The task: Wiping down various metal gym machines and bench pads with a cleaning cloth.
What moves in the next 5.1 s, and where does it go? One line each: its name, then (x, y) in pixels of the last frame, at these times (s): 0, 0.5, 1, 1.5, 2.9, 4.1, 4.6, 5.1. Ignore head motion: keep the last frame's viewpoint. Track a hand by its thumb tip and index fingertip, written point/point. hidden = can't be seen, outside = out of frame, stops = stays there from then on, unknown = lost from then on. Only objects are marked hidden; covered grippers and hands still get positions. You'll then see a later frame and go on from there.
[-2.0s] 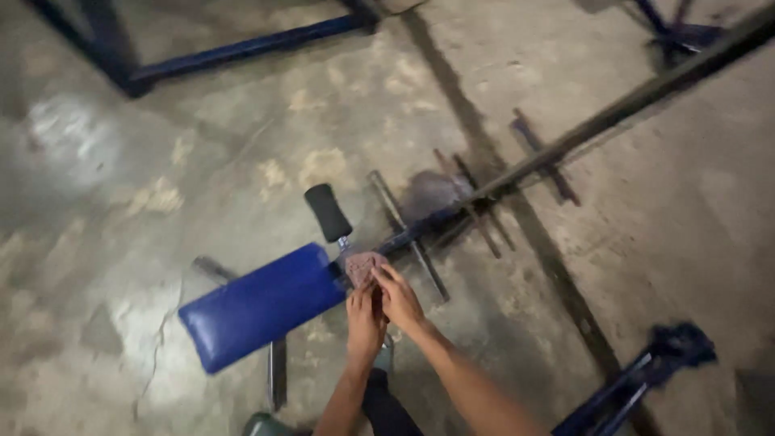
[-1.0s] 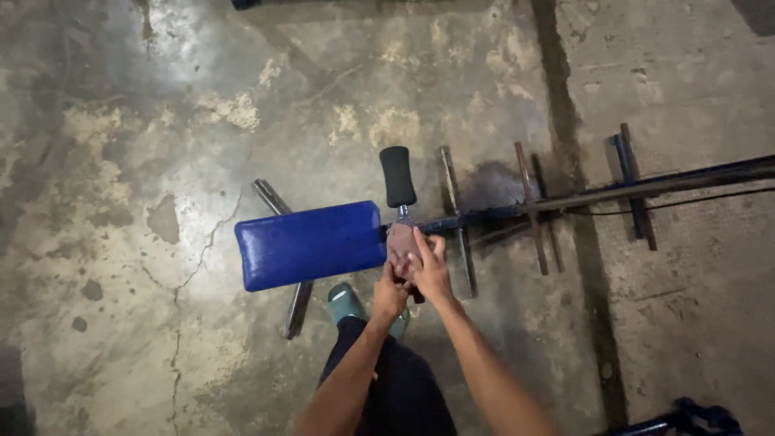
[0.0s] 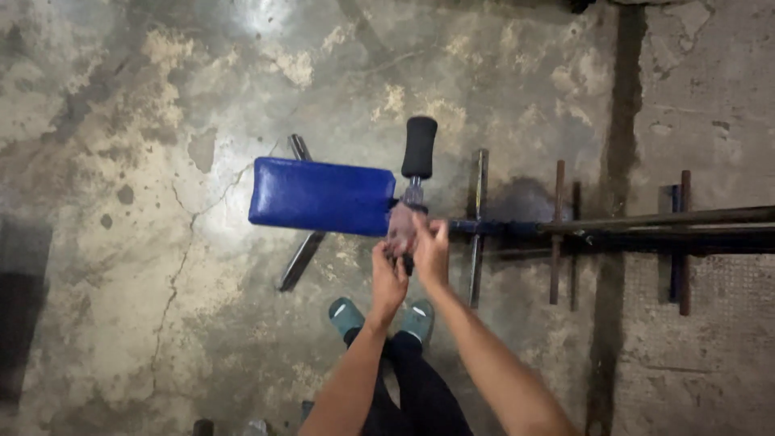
pinkish-brown cleaning cloth: (403, 228) (395, 239) (400, 247) (406, 236) (403, 187) (412, 129) (415, 127) (425, 141)
left hand: (400, 260)/(387, 241) (401, 264)/(398, 251) (398, 265)/(395, 251) (397, 256)/(390, 231) (415, 238)/(390, 207) (417, 177)/(400, 172) (403, 172)/(399, 167) (420, 172)/(404, 162)
right hand: (423, 237)/(415, 216) (412, 248)/(408, 231) (415, 265)/(408, 250) (418, 254)/(412, 239) (424, 191)/(416, 181) (421, 128)/(424, 122) (426, 125)/(429, 122) (442, 139)/(444, 133)

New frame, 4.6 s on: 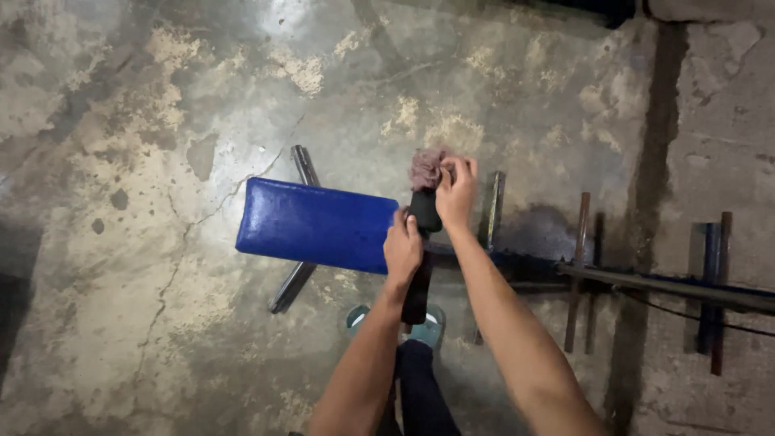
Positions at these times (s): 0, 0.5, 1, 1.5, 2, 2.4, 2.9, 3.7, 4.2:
pinkish-brown cleaning cloth: (427, 168) (439, 179) (425, 192) (430, 194) (428, 224) (400, 268) (254, 340) outside outside
left hand: (411, 217)/(406, 209) (430, 223)/(412, 210) (412, 221)/(404, 211) (412, 221)/(403, 219) (405, 220)/(405, 219) (390, 257)/(391, 244) (259, 331)/(258, 302) outside outside
right hand: (441, 167)/(445, 164) (458, 178)/(461, 172) (441, 184)/(447, 185) (449, 198)/(451, 197) (438, 239)/(445, 228) (413, 286)/(411, 275) (263, 360)/(256, 348) outside outside

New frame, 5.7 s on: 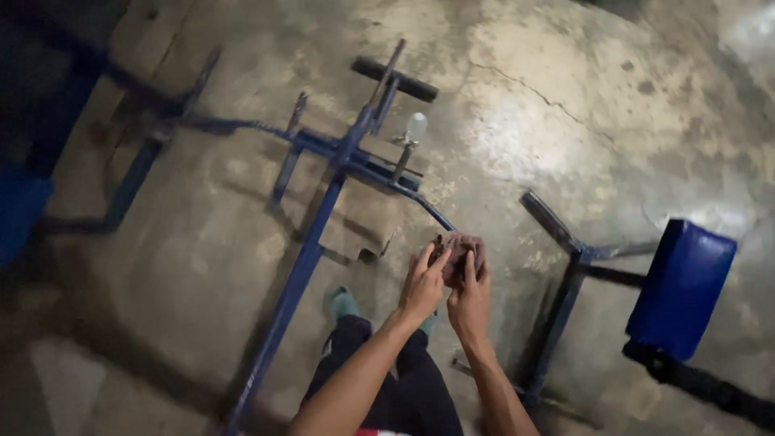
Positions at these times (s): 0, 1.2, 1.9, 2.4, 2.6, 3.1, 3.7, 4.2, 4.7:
pinkish-brown cleaning cloth: (461, 257) (453, 215) (451, 220) (417, 187) (422, 193) (398, 176) (401, 165) (407, 145) (400, 164)
left hand: (438, 272)/(448, 247) (444, 222)/(451, 207) (440, 236)/(453, 219) (405, 207)/(411, 189) (413, 209)/(422, 192) (389, 194)/(394, 176) (391, 191)/(397, 167) (397, 174)/(402, 150) (389, 192)/(395, 169)
right hand: (462, 277)/(470, 247) (444, 230)/(459, 217) (441, 235)/(458, 222) (408, 207)/(417, 188) (417, 215)/(427, 195) (392, 198)/(399, 177) (389, 192)/(400, 169) (399, 165)/(406, 147) (392, 183)/(396, 164)

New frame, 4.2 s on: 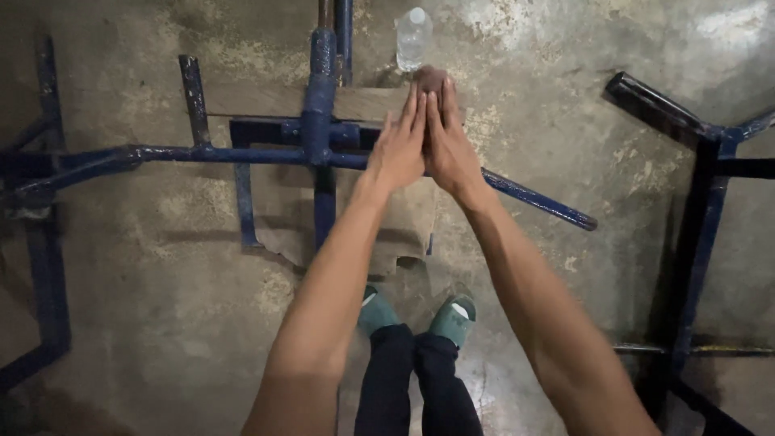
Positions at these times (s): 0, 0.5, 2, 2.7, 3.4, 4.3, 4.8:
pinkish-brown cleaning cloth: (429, 82) (425, 128) (294, 126) (299, 108) (292, 89) (302, 72) (313, 68)
left hand: (425, 149)/(421, 96) (420, 189)/(418, 141) (325, 193)/(299, 146) (319, 186)/(301, 128) (304, 182)/(288, 113) (317, 139)/(303, 80) (324, 133)/(316, 76)
right hand: (427, 133)/(432, 90) (424, 172)/(420, 133) (314, 173)/(299, 141) (313, 165)/(306, 124) (294, 148)/(293, 105) (305, 114)/(309, 78) (313, 105)/(317, 78)

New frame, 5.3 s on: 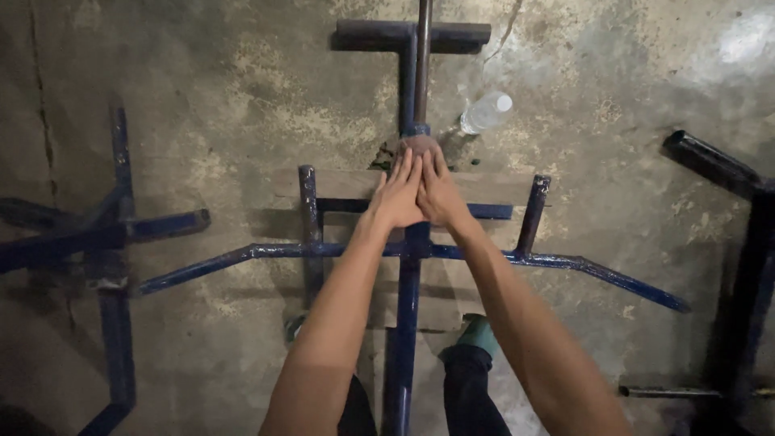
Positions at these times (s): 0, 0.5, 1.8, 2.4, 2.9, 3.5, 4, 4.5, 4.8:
pinkish-brown cleaning cloth: (418, 148) (413, 145) (330, 237) (331, 234) (305, 227) (299, 215) (300, 221) (307, 182) (306, 217)
left hand: (429, 212)/(418, 154) (425, 209)/(414, 153) (331, 263)/(332, 236) (331, 262)/(332, 236) (301, 254)/(304, 235) (299, 239)/(301, 219) (304, 246)/(310, 230) (304, 207)/(304, 179) (307, 235)/(310, 211)
right hand: (416, 189)/(415, 163) (412, 182)/(408, 157) (336, 267)/(330, 238) (337, 247)/(337, 240) (302, 249)/(296, 232) (294, 236)/(287, 214) (299, 249)/(290, 224) (303, 204)/(293, 174) (316, 238)/(304, 208)

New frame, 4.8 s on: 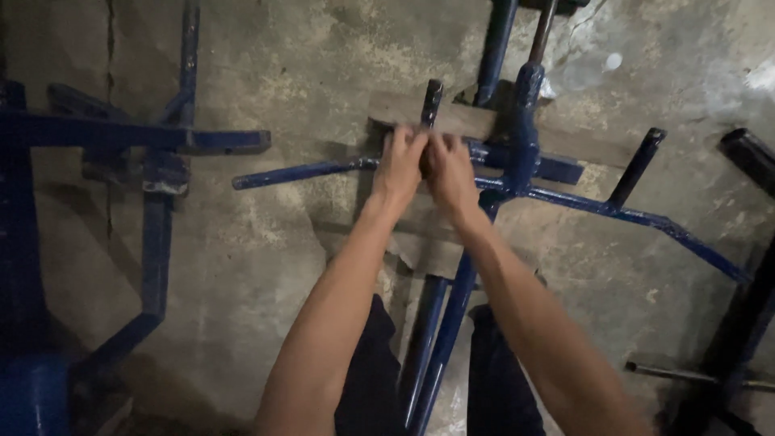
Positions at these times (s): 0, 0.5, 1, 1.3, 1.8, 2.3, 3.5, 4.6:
pinkish-brown cleaning cloth: (425, 137) (384, 145) (286, 158) (321, 144) (210, 173) (366, 148) (490, 197) (477, 235)
left hand: (416, 158)/(429, 132) (384, 168)/(384, 152) (288, 175)/(286, 160) (329, 166)/(327, 151) (213, 184)/(211, 179) (363, 173)/(367, 154) (478, 215)/(485, 199) (469, 244)/(473, 235)
right hand: (431, 160)/(431, 125) (391, 170)/(383, 141) (303, 184)/(287, 157) (340, 175)/(328, 147) (234, 193)/(217, 171) (375, 178)/(369, 149) (492, 208)/(506, 192) (479, 243)/(489, 230)

